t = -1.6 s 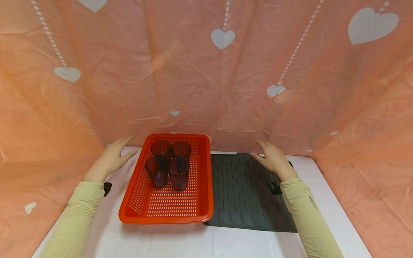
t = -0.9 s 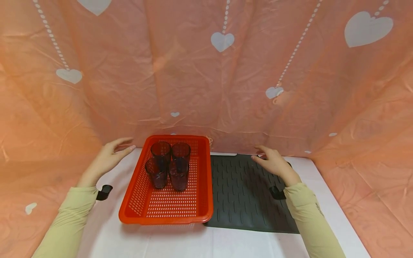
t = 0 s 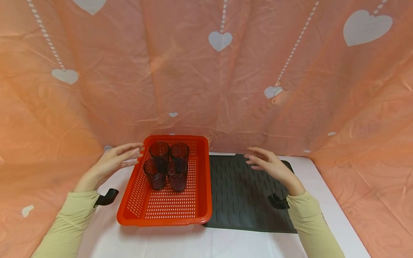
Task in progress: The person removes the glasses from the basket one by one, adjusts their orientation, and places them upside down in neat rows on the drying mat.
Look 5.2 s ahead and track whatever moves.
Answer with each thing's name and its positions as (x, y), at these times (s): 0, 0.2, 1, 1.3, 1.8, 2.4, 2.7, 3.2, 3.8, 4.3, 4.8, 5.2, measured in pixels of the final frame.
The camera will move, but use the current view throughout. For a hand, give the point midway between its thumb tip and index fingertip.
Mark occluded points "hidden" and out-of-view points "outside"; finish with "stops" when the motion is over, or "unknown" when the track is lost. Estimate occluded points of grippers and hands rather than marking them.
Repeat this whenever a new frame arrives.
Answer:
left hand: (138, 149) (141, 152) (148, 157) (152, 162) (155, 165) (157, 166) (155, 166) (154, 167) (152, 169) (153, 168) (151, 167) (145, 164)
right hand: (245, 153) (244, 154) (241, 162) stops

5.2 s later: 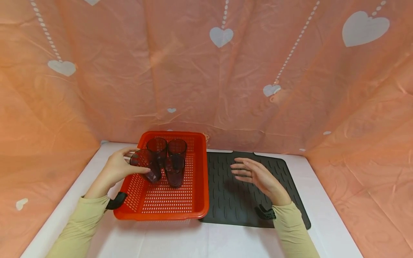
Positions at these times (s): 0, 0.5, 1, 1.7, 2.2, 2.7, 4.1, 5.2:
purple translucent glass: (146, 166) (144, 159) (139, 151) (148, 141) (162, 138) (177, 141) (204, 149) (209, 152)
left hand: (142, 160) (137, 155) (129, 148) (135, 140) (145, 138) (159, 141) (184, 147) (190, 149)
right hand: (237, 160) (238, 159) (236, 158) (234, 154) (233, 151) (228, 150) (221, 145) (216, 151)

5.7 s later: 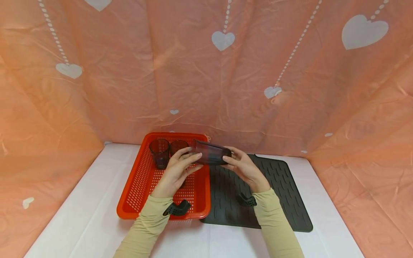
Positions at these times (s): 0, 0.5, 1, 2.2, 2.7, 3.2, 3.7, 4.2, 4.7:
purple translucent glass: (212, 153) (215, 153) (218, 152) (230, 156) (239, 160) (248, 164) (256, 167) (265, 169) (272, 169)
left hand: (192, 151) (195, 153) (198, 154) (180, 152) (169, 150) (161, 149) (161, 150) (164, 151) (168, 154)
right hand: (220, 153) (226, 150) (229, 149) (240, 149) (249, 154) (259, 158) (267, 161) (275, 163) (281, 164)

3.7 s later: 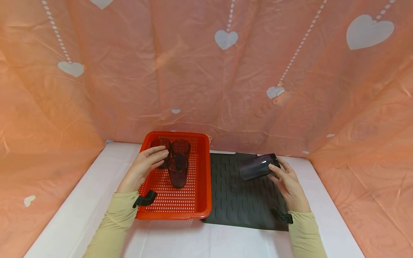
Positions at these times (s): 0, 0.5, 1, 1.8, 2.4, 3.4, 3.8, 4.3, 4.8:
purple translucent glass: (258, 167) (267, 169) (273, 170) (281, 172) (287, 175) (292, 177) stops
left hand: (163, 149) (166, 151) (169, 154) (172, 156) stops
right hand: (269, 161) (277, 164) (283, 165) (290, 166) (296, 168) (299, 167) (298, 167) (294, 169) (294, 169)

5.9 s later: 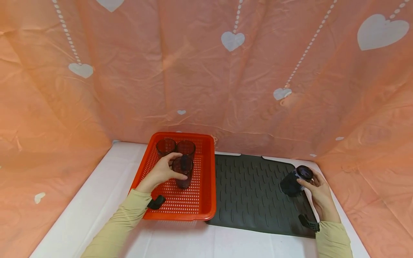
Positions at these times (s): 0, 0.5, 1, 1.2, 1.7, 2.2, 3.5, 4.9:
purple translucent glass: (183, 173) (182, 173) (181, 174) (181, 174) (180, 175) (180, 175) (175, 165) (184, 160)
left hand: (182, 166) (182, 166) (182, 167) (182, 167) (180, 167) (178, 166) (168, 155) (170, 152)

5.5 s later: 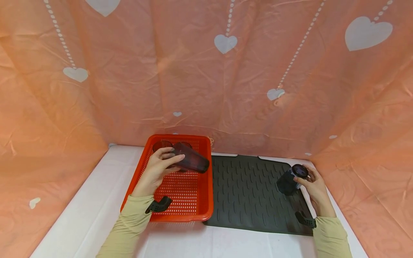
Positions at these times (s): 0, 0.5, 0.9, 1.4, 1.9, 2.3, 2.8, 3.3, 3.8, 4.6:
purple translucent glass: (190, 159) (196, 158) (200, 158) (206, 156) (212, 155) (216, 156) (222, 155) (225, 155) stops
left hand: (175, 152) (180, 152) (184, 152) (189, 150) (195, 151) (199, 151) (204, 151) (208, 150) (209, 150) (213, 150)
right hand: (295, 170) (297, 166) (301, 159) (286, 153) (268, 154) (260, 154) (250, 154) (240, 153) (234, 154) (233, 154)

